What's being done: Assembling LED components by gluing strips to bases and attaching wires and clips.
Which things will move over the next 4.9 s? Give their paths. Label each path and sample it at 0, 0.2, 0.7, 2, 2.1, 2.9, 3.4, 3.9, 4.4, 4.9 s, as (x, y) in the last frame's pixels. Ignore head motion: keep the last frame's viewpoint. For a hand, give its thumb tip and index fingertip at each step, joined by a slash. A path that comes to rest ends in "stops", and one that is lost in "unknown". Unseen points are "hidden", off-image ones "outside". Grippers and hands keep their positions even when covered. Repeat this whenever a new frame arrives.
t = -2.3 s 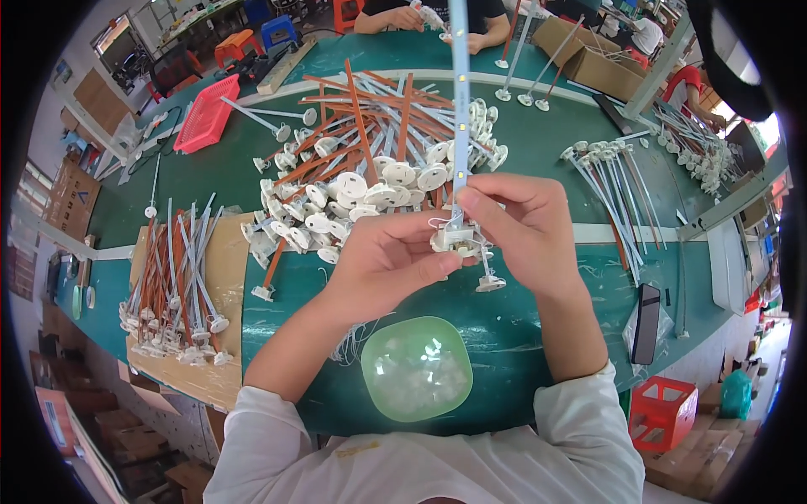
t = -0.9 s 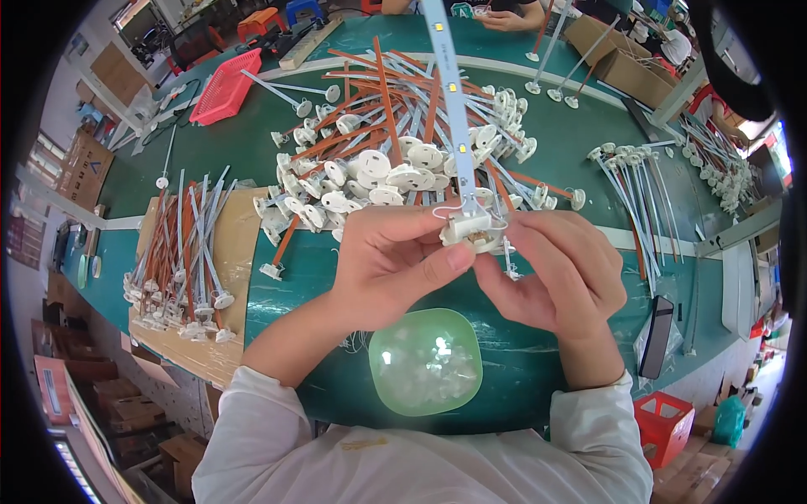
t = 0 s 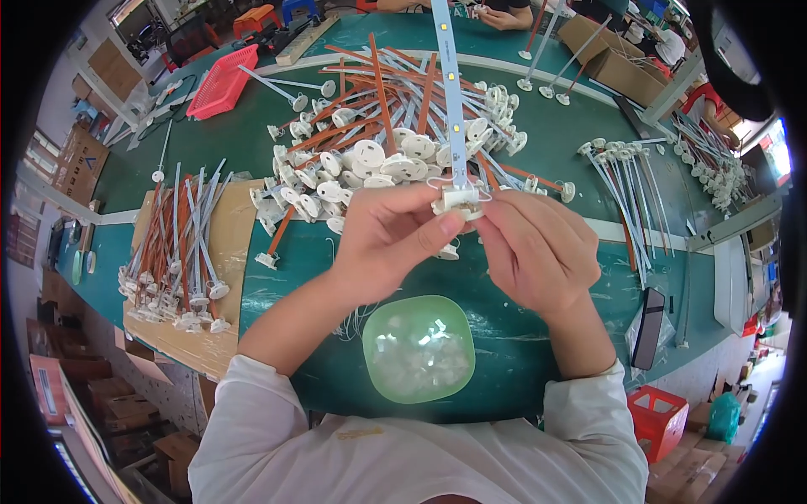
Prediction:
LED strip with round white base: (453, 101) (481, 106) (550, 158) (327, 54) (339, 50) (334, 40) (302, 103) (314, 101) (283, 125) (283, 138)
left hand: (457, 223)/(475, 187) (455, 211)/(468, 161) (482, 265)/(500, 224) (347, 169)/(375, 85) (352, 174)/(377, 83) (421, 229)/(442, 161) (432, 228)/(448, 163) (444, 227)/(458, 172) (381, 175)/(411, 125) (371, 187)/(400, 132)
right hand: (491, 214)/(499, 201) (492, 209)/(499, 201) (539, 242)/(544, 210) (439, 366)/(422, 341) (434, 374)/(415, 347) (421, 363)/(415, 361) (417, 364)/(413, 360) (418, 362)/(412, 354) (441, 234)/(433, 216) (401, 264)/(394, 251)

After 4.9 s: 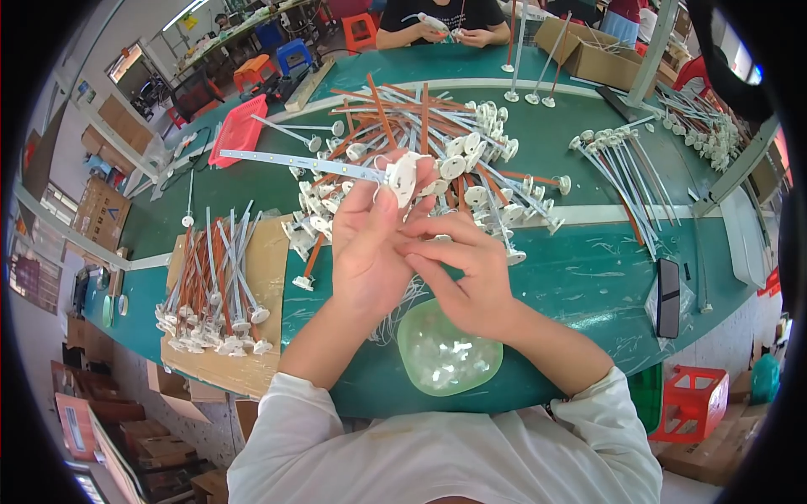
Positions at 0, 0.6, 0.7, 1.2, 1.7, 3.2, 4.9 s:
LED strip with round white base: (315, 165) (302, 170) (313, 166) (326, 166) (324, 166) (359, 259) hidden
left hand: (387, 193)/(403, 152) (371, 201)/(387, 150) (364, 199)/(387, 150) (352, 212)/(383, 163) (364, 220)/(388, 167) (449, 286)/(456, 204) (212, 293)/(189, 296)
right hand: (420, 259)/(412, 248) (421, 274)/(414, 261) (422, 275)/(415, 268) (433, 297)/(422, 281) (436, 298)/(422, 281) (496, 256)/(493, 256) unknown

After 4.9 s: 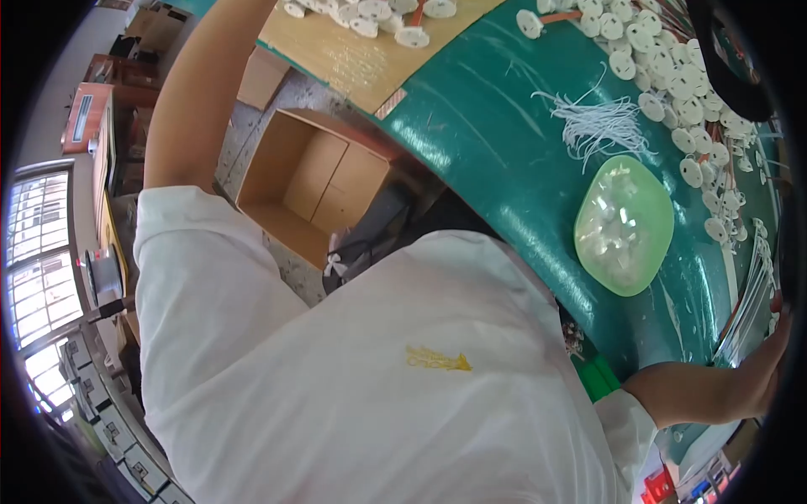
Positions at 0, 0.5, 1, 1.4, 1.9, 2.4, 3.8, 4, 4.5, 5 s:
left hand: outside (319, 85)/(292, 59) (459, 229)/(453, 217) (441, 254)/(433, 247) (701, 100)/(689, 86) (703, 86)/(700, 63) (730, 150)/(751, 123) (737, 158)/(762, 133) (744, 147)/(758, 117) unknown

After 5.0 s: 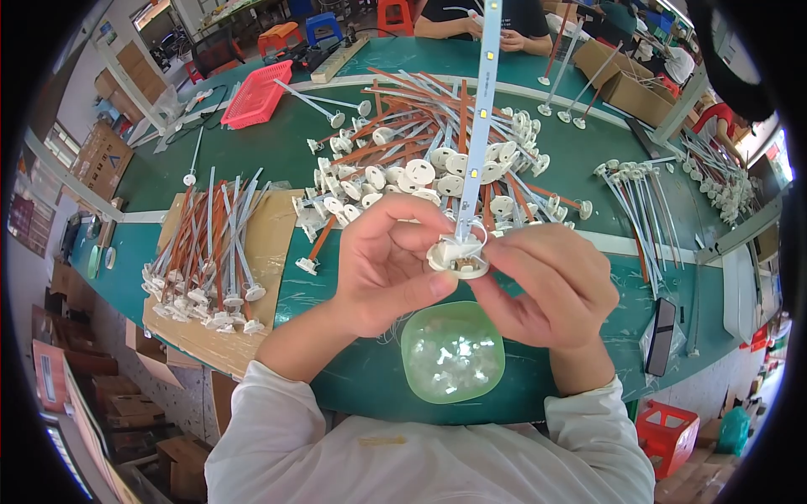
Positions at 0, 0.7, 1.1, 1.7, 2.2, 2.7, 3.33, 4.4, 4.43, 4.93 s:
orange-backed LED strip with round white base: (482, 120) (444, 104) (438, 99) (419, 110) (363, 111) (340, 100) (270, 190) (265, 214) (263, 212) (285, 258)
gray LED strip with round white base: hidden hidden hidden hidden hidden (589, 139) (617, 152) (636, 246) (636, 246) (627, 242)
left hand: (446, 281)/(443, 216) (444, 261)/(442, 218) (431, 252)/(445, 191) (448, 278)/(469, 219) (438, 241)/(443, 185) (407, 214)/(403, 163) (341, 303)/(335, 260) (338, 327)/(331, 284) (335, 326)/(327, 286) (316, 344)/(305, 323)
right hand: (482, 263)/(499, 249) (478, 251)/(492, 234) (483, 251)/(487, 239) (496, 265)/(503, 251) (500, 248)/(503, 220) (601, 142)/(606, 149) (630, 142)/(632, 145) (640, 265)/(646, 260) (637, 270)/(644, 264) (605, 273)/(613, 267)

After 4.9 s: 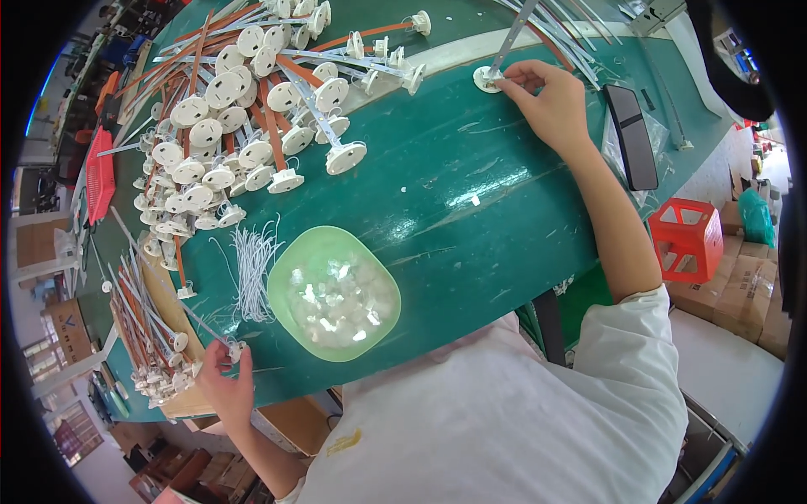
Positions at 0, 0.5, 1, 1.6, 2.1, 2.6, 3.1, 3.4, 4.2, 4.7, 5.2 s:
orange-backed LED strip with round white base: (177, 300) (219, 328) stops
gray LED strip with round white base: (512, 34) (527, 41) (489, 34) (480, 43) (483, 47) (487, 55) (489, 50) (495, 44) (489, 41) (490, 38) (475, 26)
left hand: (246, 351)/(227, 339) (231, 345)/(209, 335) (478, 61)/(483, 25) (477, 83)/(482, 35) (481, 81)/(485, 39) (488, 81)/(487, 48) (486, 82)/(483, 57) (488, 85)/(484, 58) (489, 81)/(480, 58) (505, 78)/(490, 62) (485, 82)/(476, 58)
right hand: (503, 85)/(512, 74) (495, 79)/(501, 63) (493, 77)/(498, 61) (493, 78)/(495, 62) (497, 72)/(497, 60) (499, 71)/(500, 65) (517, 61)/(520, 58) (540, 44)/(534, 46) (499, 78)/(504, 60) (496, 82)/(497, 59) (495, 84)/(495, 62)

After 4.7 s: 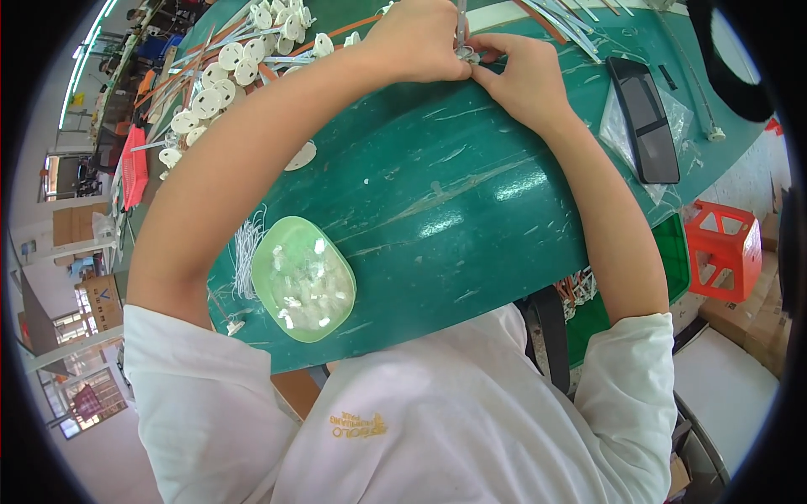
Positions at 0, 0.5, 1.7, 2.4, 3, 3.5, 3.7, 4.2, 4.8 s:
gray LED strip with round white base: (462, 19) (448, 8) outside outside outside outside outside outside outside
left hand: (475, 58)/(460, 43) (462, 66)/(454, 43) (442, 53)/(446, 38) (445, 57)/(437, 49) (448, 59)/(435, 53) (458, 56)/(447, 45) (452, 55)/(443, 46) (456, 56)/(446, 49) (460, 32)/(444, 23)

